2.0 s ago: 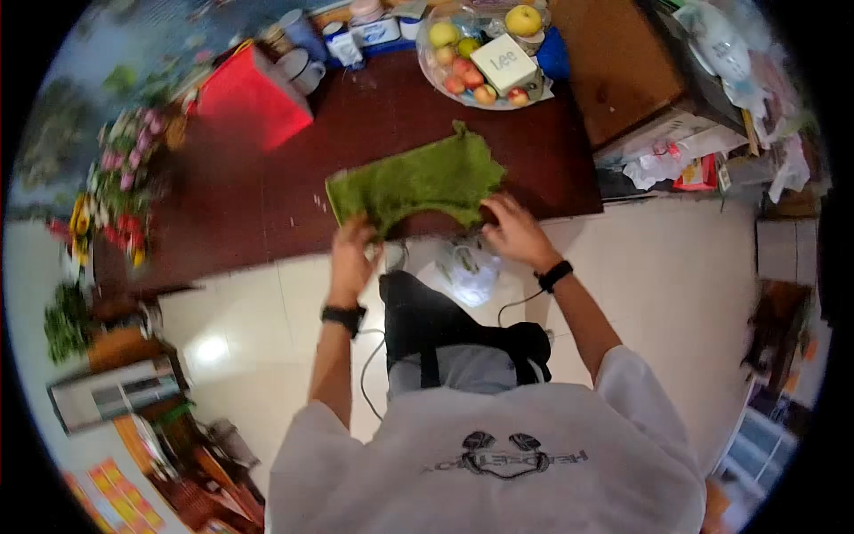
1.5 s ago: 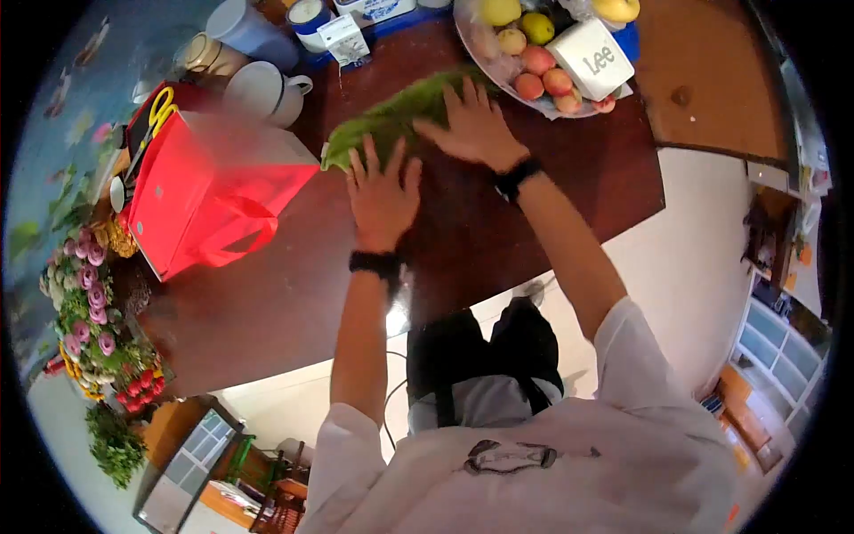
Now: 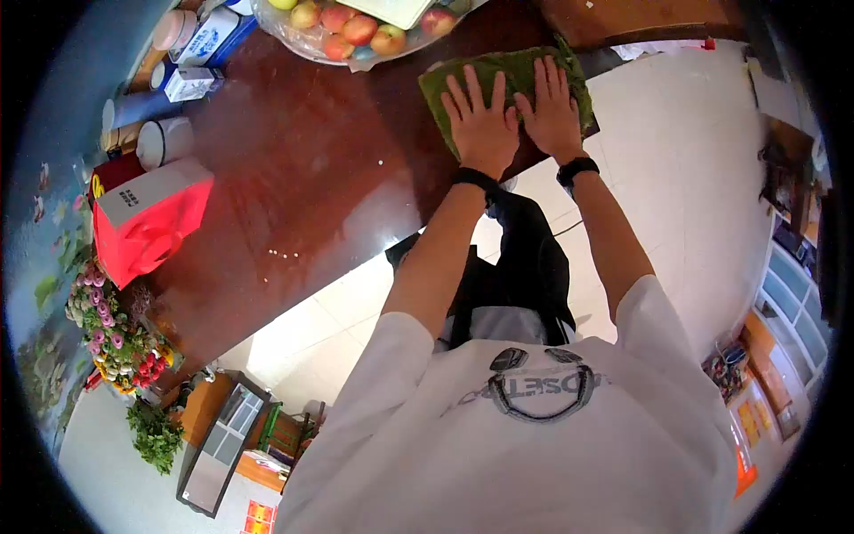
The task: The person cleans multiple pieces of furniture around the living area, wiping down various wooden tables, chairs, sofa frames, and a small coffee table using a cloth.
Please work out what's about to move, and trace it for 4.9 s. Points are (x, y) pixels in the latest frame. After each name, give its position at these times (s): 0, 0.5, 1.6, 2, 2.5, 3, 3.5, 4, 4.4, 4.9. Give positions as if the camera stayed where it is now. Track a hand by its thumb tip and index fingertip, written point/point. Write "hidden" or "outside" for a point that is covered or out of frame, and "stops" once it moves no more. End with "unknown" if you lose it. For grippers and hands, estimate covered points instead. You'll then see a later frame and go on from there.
green cleaning cloth: (507, 88) (367, 193) (533, 124) (478, 141) (290, 253) (430, 89) (510, 109) (318, 177) (270, 99) (325, 149)
left hand: (513, 108)/(499, 72) (347, 240)/(326, 213) (543, 158)/(542, 121) (457, 183)/(447, 149) (305, 285)/(278, 281) (451, 102)/(416, 77) (504, 145)/(498, 105) (318, 207)/(298, 181) (256, 100)/(227, 88) unknown
right hand: (515, 95)/(536, 60) (352, 223)/(365, 177) (541, 153)/(560, 115) (464, 159)/(502, 113) (292, 292)/(269, 275) (442, 96)/(432, 60) (508, 124)/(538, 86) (313, 183)/(309, 136) (267, 85)/(263, 52) (335, 170)/(322, 130)

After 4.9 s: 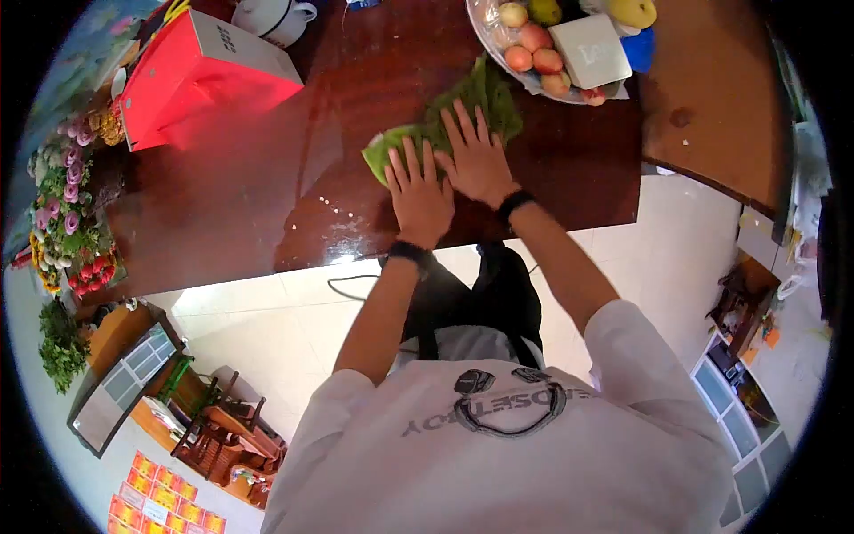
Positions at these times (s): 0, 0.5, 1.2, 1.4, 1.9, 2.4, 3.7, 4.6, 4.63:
green cleaning cloth: (440, 129) (445, 107) (409, 24) (409, 26) (533, 145) (436, 111) (400, 120) (389, 192) (387, 186)
right hand: (439, 153)/(448, 112) (442, 131)/(448, 67) (408, 30)/outside (407, 33)/outside (539, 174)/(542, 134) (417, 119)/(459, 81) (400, 141)/(431, 104) (373, 210)/(406, 162) (374, 201)/(408, 152)

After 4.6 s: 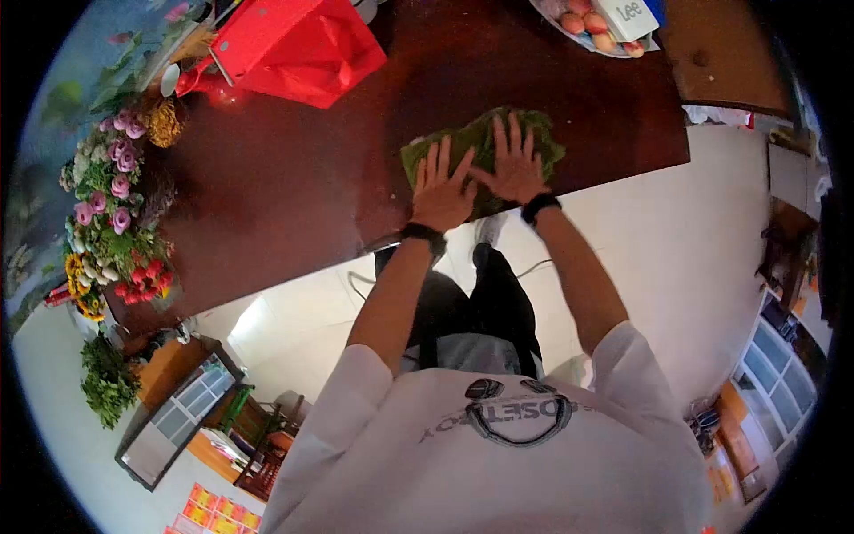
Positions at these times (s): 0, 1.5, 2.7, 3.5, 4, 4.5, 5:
green cleaning cloth: (479, 151) (417, 144) (287, 142) (410, 168) (429, 130) (302, 243) (363, 223)
left hand: (471, 181)/(469, 148) (421, 161)/(406, 105) (293, 160)/(272, 133) (412, 188)/(416, 152) (432, 140)/(439, 105) (298, 280)/(287, 256) (358, 256)/(359, 229)
right hand: (468, 167)/(492, 119) (421, 154)/(448, 125) (290, 155)/(297, 113) (423, 183)/(442, 148) (440, 136)/(477, 107) (294, 265)/(297, 230) (379, 246)/(368, 224)

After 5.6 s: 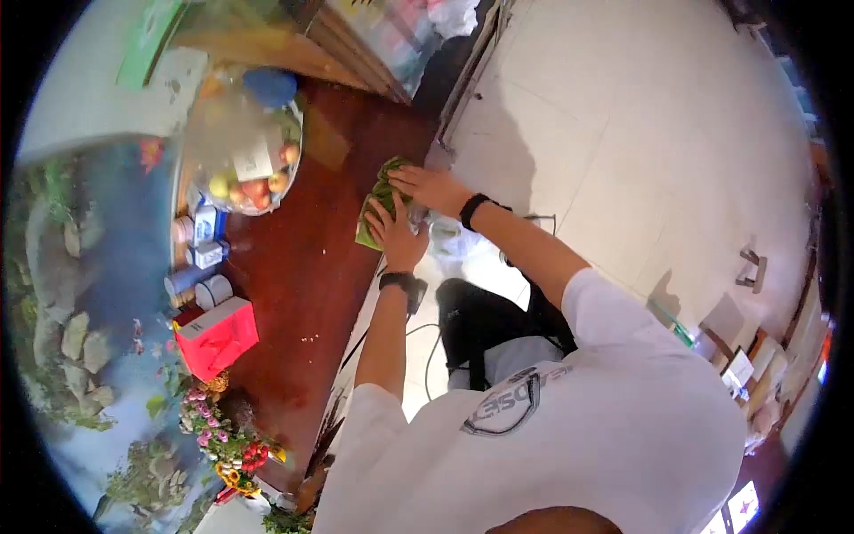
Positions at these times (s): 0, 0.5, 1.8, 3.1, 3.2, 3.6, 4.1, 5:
green cleaning cloth: (384, 203) (487, 98) hidden hidden hidden hidden hidden hidden
left hand: (422, 224)/(394, 194) (475, 114)/(476, 97) unknown
right hand: (417, 195)/(393, 181) (512, 84)/(509, 85) unknown

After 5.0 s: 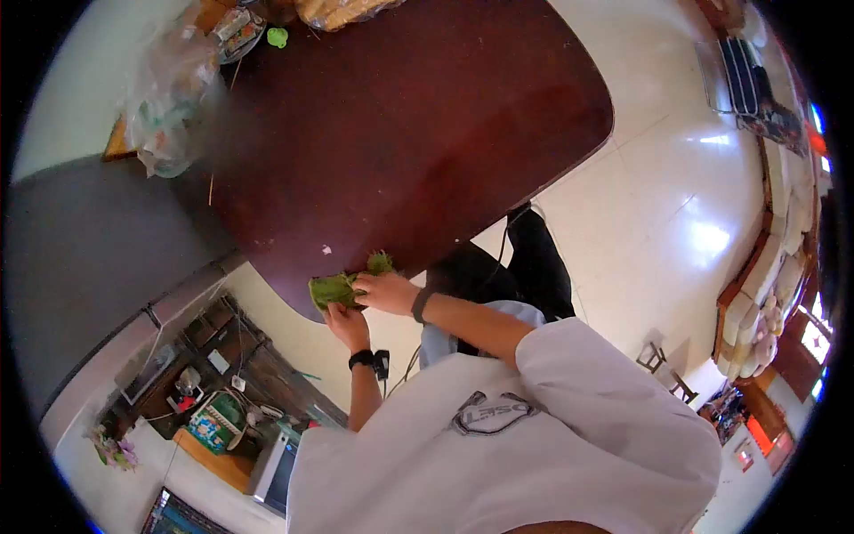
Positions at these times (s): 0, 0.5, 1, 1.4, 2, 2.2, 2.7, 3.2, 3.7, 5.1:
green cleaning cloth: (347, 284) (514, 135) (547, 119) (367, 270) (410, 167) (524, 85) (545, 91) (339, 271) (377, 203) (363, 252)
left hand: (347, 308)/(344, 309) (511, 148)/(508, 141) (537, 137)/(538, 135) (361, 299)/(359, 296) (430, 171)/(414, 172) (542, 92)/(530, 86) (548, 106)/(539, 102) (337, 293)/(337, 304) (379, 218)/(375, 223) (359, 273)/(357, 282)
right hand: (370, 301)/(360, 299) (551, 164)/(533, 151) (560, 156)/(555, 135) (386, 291)/(374, 285) (456, 179)/(441, 171) (564, 119)/(549, 99) (565, 133)/(558, 108) (356, 293)/(343, 288) (409, 215)/(388, 213) (392, 279)/(370, 273)

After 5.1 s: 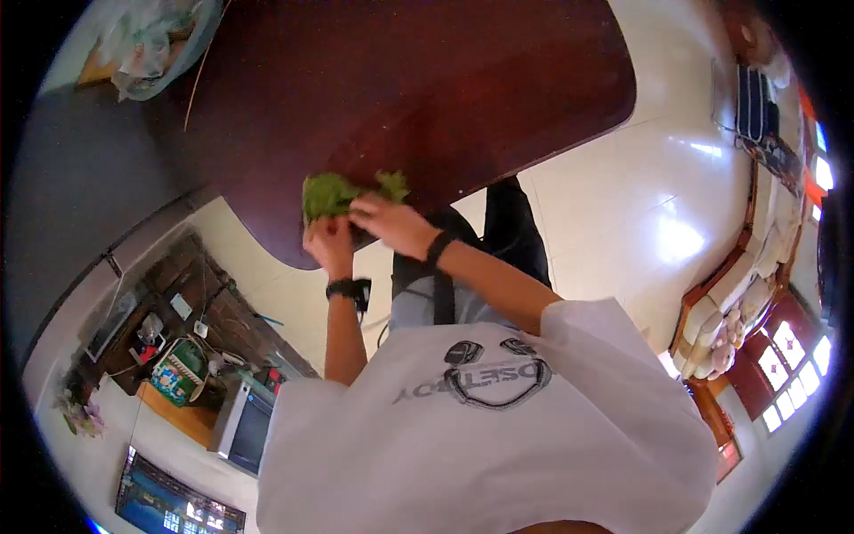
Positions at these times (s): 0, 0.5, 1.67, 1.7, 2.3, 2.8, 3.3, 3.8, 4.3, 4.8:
green cleaning cloth: (347, 195) (369, 134) (434, 156) (408, 168) (364, 109) (604, 48) (523, 129) (326, 231) (468, 59) (669, 198)
left hand: (339, 216)/(337, 226) (370, 150)/(363, 155) (438, 190)/(431, 191) (415, 199)/(407, 202) (383, 113)/(369, 119) (614, 66)/(609, 53) (520, 159)/(518, 147) (323, 258)/(317, 261) (461, 64)/(446, 56) (670, 183)/(663, 177)
right hand: (376, 227)/(353, 218) (409, 154)/(388, 145) (466, 200)/(447, 183) (445, 210)/(423, 194) (404, 122)/(385, 110) (623, 95)/(619, 63) (523, 188)/(524, 158) (343, 255)/(331, 251) (484, 86)/(471, 68) (673, 212)/(684, 194)

